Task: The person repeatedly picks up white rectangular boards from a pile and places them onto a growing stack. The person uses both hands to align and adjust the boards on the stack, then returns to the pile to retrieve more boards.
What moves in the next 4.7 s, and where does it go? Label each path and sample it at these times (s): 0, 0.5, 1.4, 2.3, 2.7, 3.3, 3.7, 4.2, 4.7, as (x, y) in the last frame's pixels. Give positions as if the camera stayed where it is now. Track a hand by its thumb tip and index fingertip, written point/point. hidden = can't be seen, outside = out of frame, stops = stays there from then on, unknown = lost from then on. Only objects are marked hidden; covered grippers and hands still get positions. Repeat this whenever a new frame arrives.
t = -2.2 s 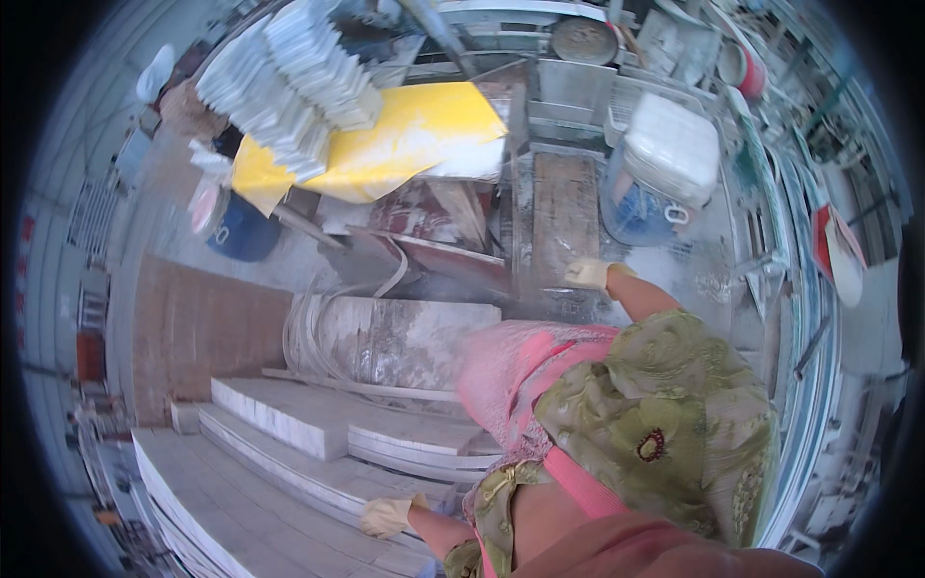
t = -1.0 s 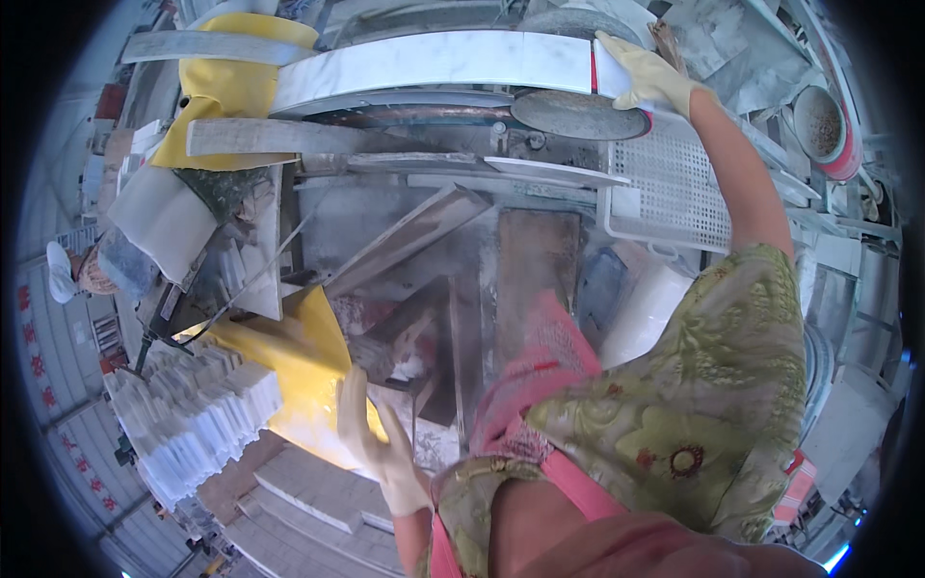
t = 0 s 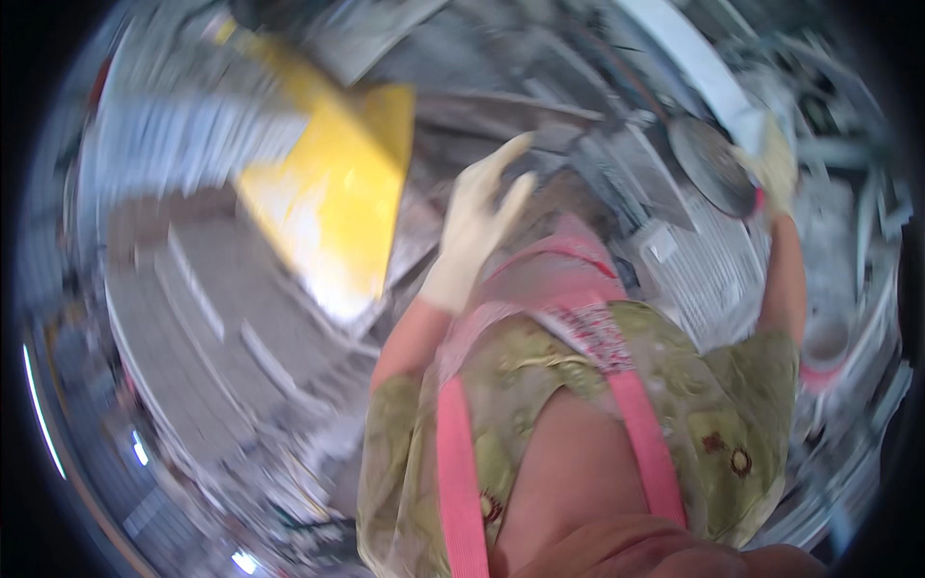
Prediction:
white rectangular tile: (752, 136) (295, 225) (295, 237) (308, 221) (325, 217) (317, 229) (309, 238) (307, 240) (311, 231)
white rectangular tile: (727, 101) (727, 101) (716, 102) (700, 37) (325, 182) hidden hidden hidden hidden
white rectangular tile: hidden hidden hidden (670, 33) (670, 33) (670, 33) (661, 41) (641, 15) outside
left hand: (531, 178)/(523, 138) (309, 239)/(309, 232) (287, 213)/(291, 218) (297, 213)/(299, 214) (320, 209)/(321, 211) (296, 210)/(296, 213) (296, 227)/(293, 228) (294, 222)/(285, 229) (303, 205)/(302, 219)
right hand: (733, 141)/(764, 100) (326, 280)/(278, 222) (720, 131)/(725, 92) (694, 49)/(707, 45) (324, 204)/(322, 184) (558, 51)/(547, 36) (669, 68)/(658, 22) (648, 38)/(636, 3) outside

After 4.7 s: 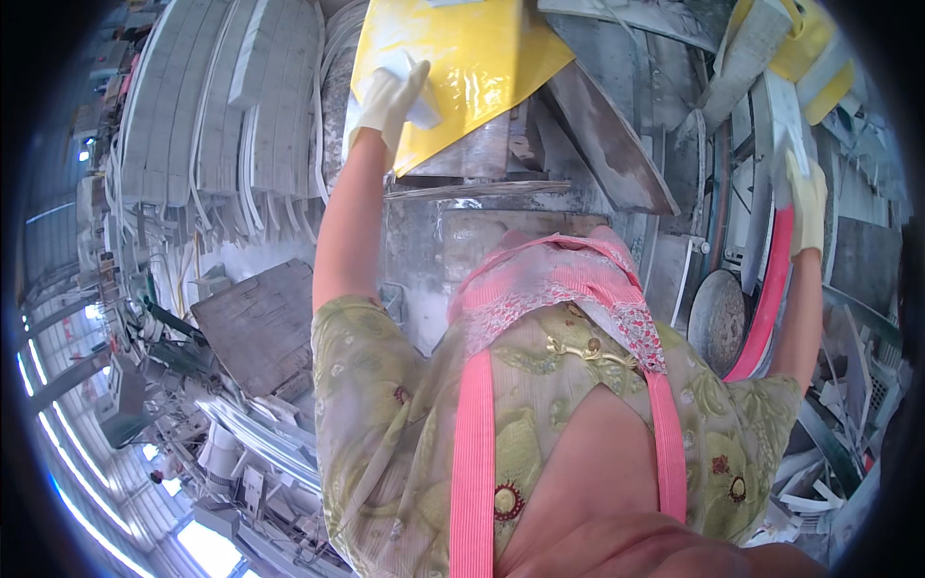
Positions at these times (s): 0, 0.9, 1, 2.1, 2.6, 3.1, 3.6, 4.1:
white rectangular tile: hidden (792, 169) (792, 169) (792, 169) (776, 245) (786, 219) (781, 187) (599, 67)
left hand: (423, 66)/(404, 75) (410, 74)/(385, 76) (409, 73)/(384, 76) (425, 66)/(406, 68) (434, 58)/(420, 68) (424, 61)/(403, 68) (424, 59)/(418, 64) (435, 72)/(401, 68)
right hand: (782, 147)/(788, 150) (718, 98)/(711, 93) (747, 105)/(742, 103) (754, 153)/(774, 137) (751, 272)/(777, 230) (774, 236)/(791, 207) (766, 213)/(786, 181) (631, 71)/(625, 74)

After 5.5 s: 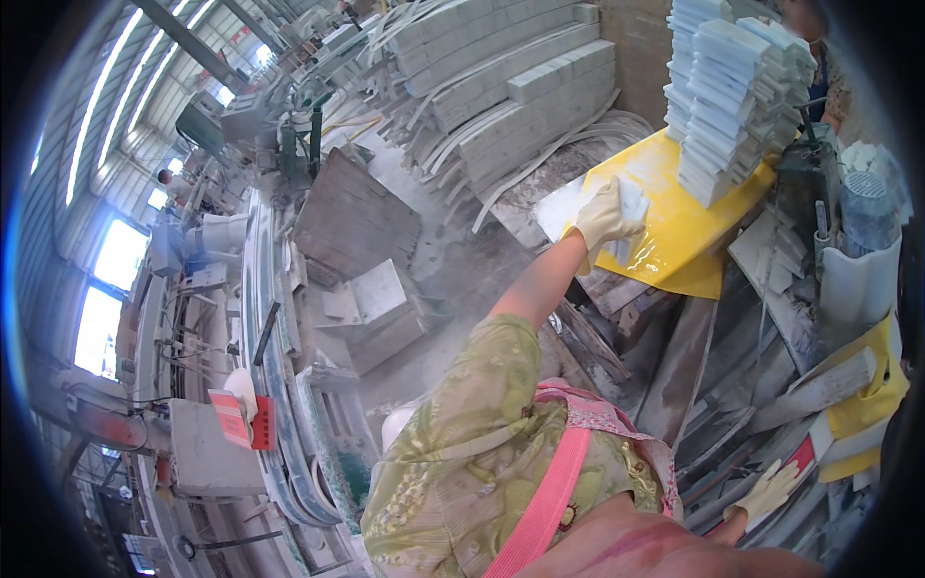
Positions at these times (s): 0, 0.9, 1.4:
white rectangular tile: (819, 435) (767, 519) (659, 254)
right hand: (743, 503)/(788, 464) (763, 509)/(779, 507) (662, 234)/(672, 231)

